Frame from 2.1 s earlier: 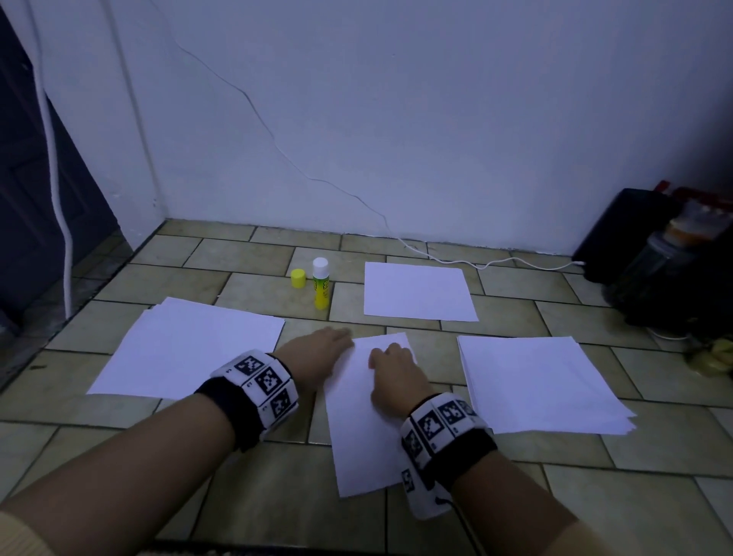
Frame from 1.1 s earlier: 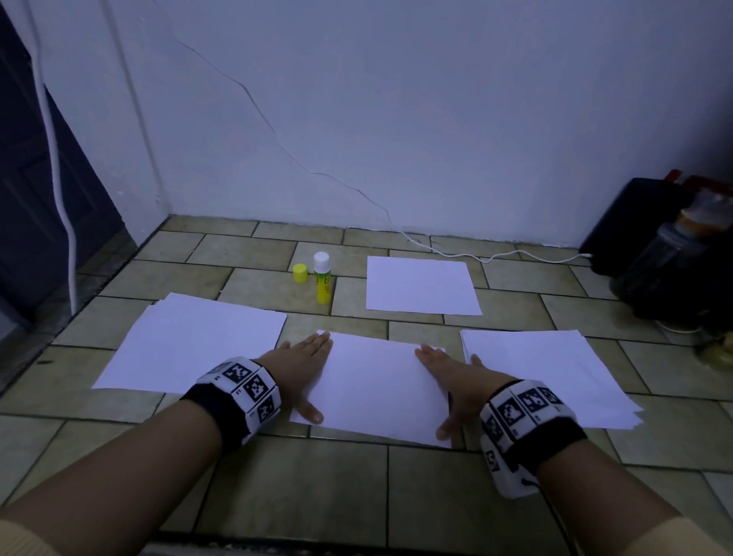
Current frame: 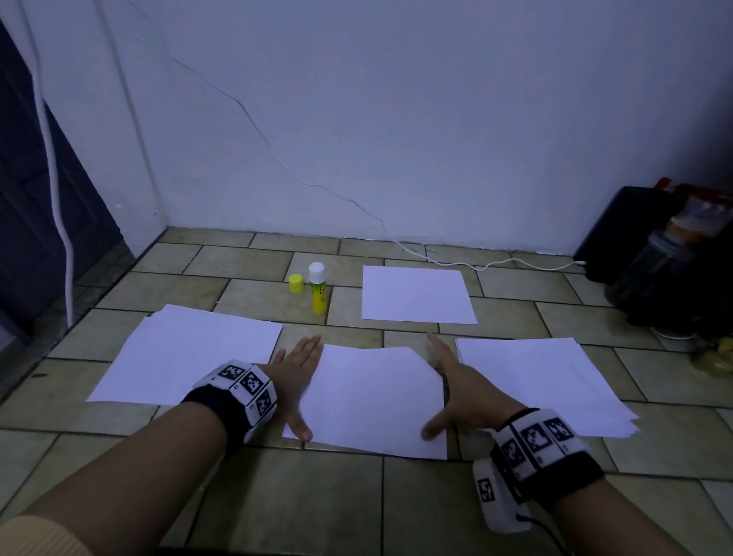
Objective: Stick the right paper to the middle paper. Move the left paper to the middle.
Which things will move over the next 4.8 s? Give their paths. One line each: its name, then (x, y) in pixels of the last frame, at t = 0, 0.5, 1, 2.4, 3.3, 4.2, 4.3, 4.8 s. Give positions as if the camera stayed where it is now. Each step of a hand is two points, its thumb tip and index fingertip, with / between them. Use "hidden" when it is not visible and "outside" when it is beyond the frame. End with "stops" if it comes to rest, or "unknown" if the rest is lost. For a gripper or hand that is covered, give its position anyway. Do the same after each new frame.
white paper sheet: (369, 399) (380, 383) (437, 283) (411, 290) stops
white paper sheet: (191, 353) (191, 353) (191, 353) (191, 353) (191, 353) (197, 349) (204, 346) (314, 360)
left hand: (309, 441)/(320, 342) (319, 431)/(317, 341) (337, 418)/(318, 343) (348, 412)/(321, 343) (339, 414)/(319, 346) (242, 368)/(218, 353) (227, 351)/(207, 349) (377, 375)/(370, 354)
right hand: (419, 438)/(430, 332) (426, 407)/(417, 387) (486, 310)/(477, 284) (459, 315)/(446, 301) (438, 424)/(488, 351) (443, 438)/(487, 351) (444, 438)/(487, 350) (442, 412)/(484, 344)

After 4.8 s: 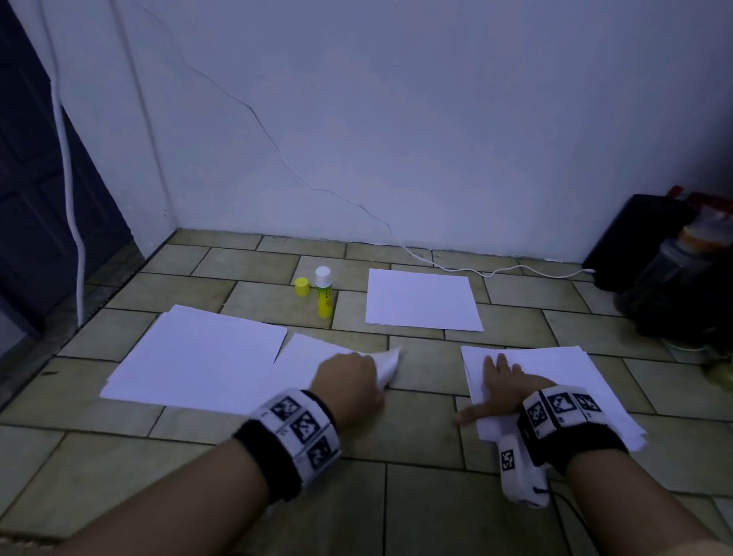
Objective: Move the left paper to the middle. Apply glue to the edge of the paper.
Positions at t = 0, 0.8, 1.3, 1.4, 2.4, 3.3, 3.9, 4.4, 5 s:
white paper sheet: (318, 365) (353, 385) (347, 384) (347, 386) (358, 385) (376, 404) stops
yellow glue stick: (324, 292) (324, 292) (327, 293) (341, 290) (418, 353) (433, 323) (398, 335) (443, 393) (435, 323)
left hand: (381, 381)/(374, 360) (344, 437)/(368, 375) (344, 438)/(369, 379) (345, 436)/(369, 377) (379, 433)/(385, 370) (361, 416)/(368, 376) (373, 415)/(367, 371) (372, 414)/(396, 373) (374, 410)/(384, 370)
right hand: (446, 420)/(490, 352) (356, 299)/(367, 291) (323, 296)/(346, 297) (334, 287)/(347, 296) (404, 359)/(414, 342) (420, 323)/(434, 318) (392, 341)/(395, 329) (431, 397)/(443, 389) (424, 323)/(434, 318)

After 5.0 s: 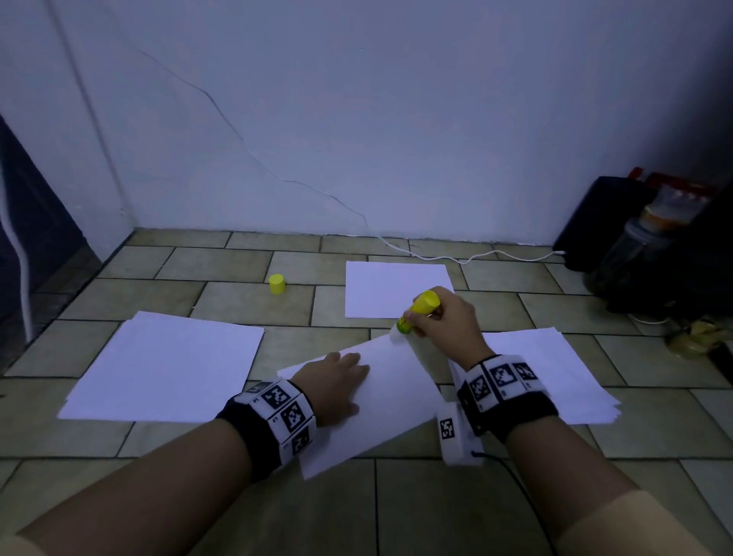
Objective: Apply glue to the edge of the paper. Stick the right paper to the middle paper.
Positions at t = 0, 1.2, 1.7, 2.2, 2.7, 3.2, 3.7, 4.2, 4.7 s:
white paper sheet: (364, 399) (369, 405) (368, 399) (367, 399) (373, 398) (369, 377) (359, 366) (326, 393) (326, 393)
yellow glue stick: (417, 313) (435, 317) (373, 316) (374, 324) (445, 365) (414, 284) (337, 278) (321, 278) (322, 278)
left hand: (359, 406)/(368, 364) (352, 391)/(349, 355) (322, 376)/(333, 352) (326, 383)/(336, 348) (328, 382)/(335, 340) (316, 387)/(320, 352) (318, 377)/(319, 350) (305, 386)/(317, 352) (303, 386)/(317, 351)
right hand: (406, 314)/(416, 308) (429, 310)/(440, 310) (363, 316)/(375, 311) (367, 329)/(375, 316) (436, 374)/(444, 362) (417, 285)/(421, 286) (332, 290)/(339, 278) (322, 286)/(326, 278) (385, 309)/(403, 284)

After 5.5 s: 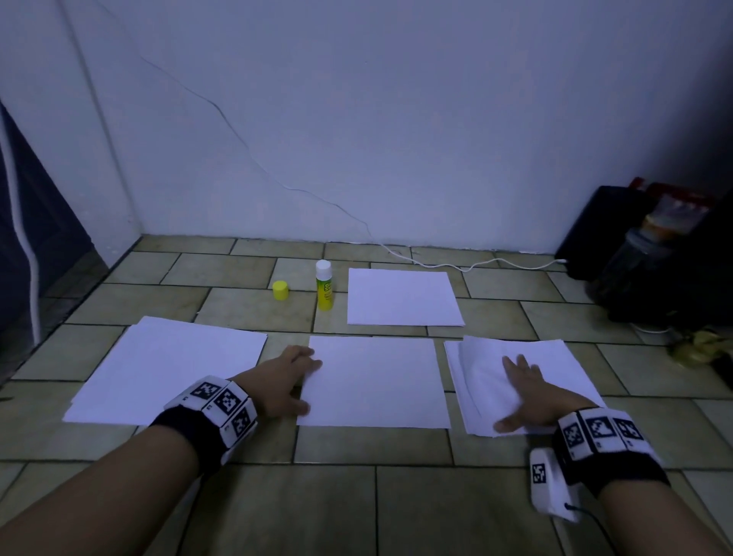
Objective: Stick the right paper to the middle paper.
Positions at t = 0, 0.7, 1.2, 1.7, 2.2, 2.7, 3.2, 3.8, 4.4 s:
white paper sheet: (525, 382) (387, 367) (382, 373) (383, 376) (384, 376) (382, 376) (381, 376) (381, 378) (376, 382)
left hand: (312, 405)/(321, 353) (312, 407)/(320, 356) (313, 408)/(321, 355) (313, 407)/(320, 356) (314, 407)/(321, 356) (314, 407)/(320, 357) (312, 407)/(319, 357) (313, 407)/(317, 360) (298, 376)/(300, 337)
right hand: (494, 431)/(509, 356) (357, 375)/(371, 334) (352, 379)/(369, 344) (350, 385)/(370, 348) (350, 386)/(369, 349) (346, 390)/(369, 352) (346, 389)/(369, 352) (339, 393)/(365, 356) (365, 394)/(356, 366)

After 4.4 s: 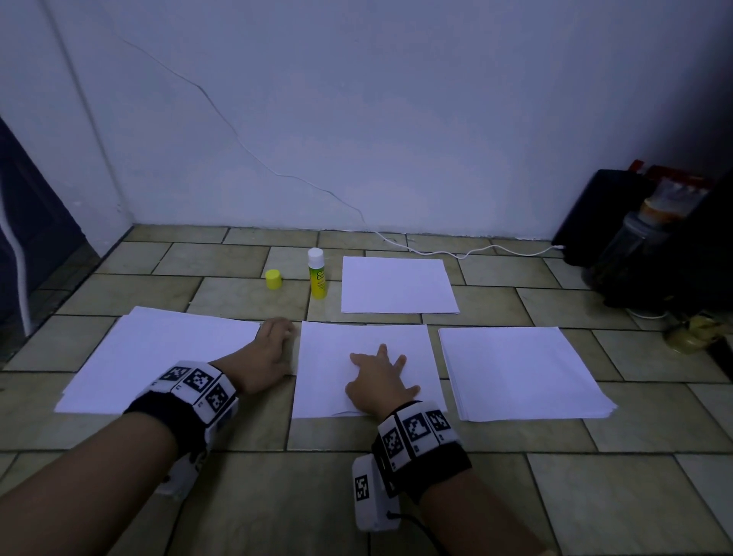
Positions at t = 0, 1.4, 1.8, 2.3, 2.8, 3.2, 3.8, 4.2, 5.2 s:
white paper sheet: (366, 369) (362, 369) (346, 393) (345, 406) (347, 406) (350, 404) (352, 402) (362, 381) (354, 383)
left hand: (291, 365)/(293, 325) (309, 411)/(311, 330) (338, 388)/(333, 351) (318, 392)/(316, 336) (321, 391)/(319, 334) (321, 407)/(314, 335) (290, 390)/(308, 376) (302, 416)/(295, 348) (313, 400)/(283, 369)
right hand: (358, 381)/(350, 354) (372, 394)/(405, 325) (369, 403)/(366, 345) (334, 398)/(337, 346) (330, 398)/(333, 336) (369, 393)/(390, 339) (328, 387)/(331, 365) (320, 399)/(309, 356) (373, 363)/(385, 326)

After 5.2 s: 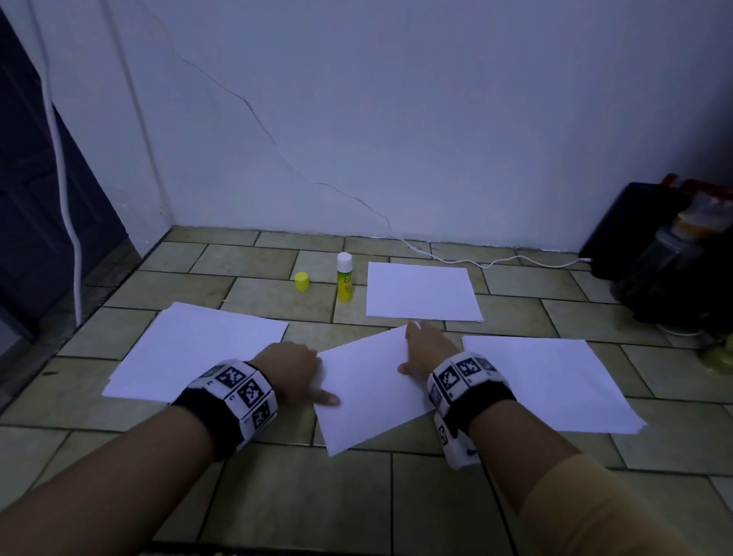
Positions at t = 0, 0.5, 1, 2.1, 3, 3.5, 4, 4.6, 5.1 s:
white paper sheet: (378, 385) (373, 411) (376, 405) (380, 383) (386, 383) (389, 380) (391, 372) (429, 285) (419, 290)
left hand: (339, 398)/(310, 367) (350, 395)/(351, 362) (352, 403)/(340, 337) (334, 411)/(330, 335) (321, 421)/(330, 338) (323, 422)/(328, 338) (330, 417)/(325, 337) (355, 398)/(330, 337) (353, 395)/(330, 337)
right hand: (397, 366)/(409, 331) (370, 373)/(362, 351) (379, 362)/(371, 341) (390, 418)/(381, 345) (442, 433)/(438, 328) (430, 402)/(450, 317) (448, 382)/(437, 362) (479, 299)/(468, 280) (473, 297)/(456, 285)

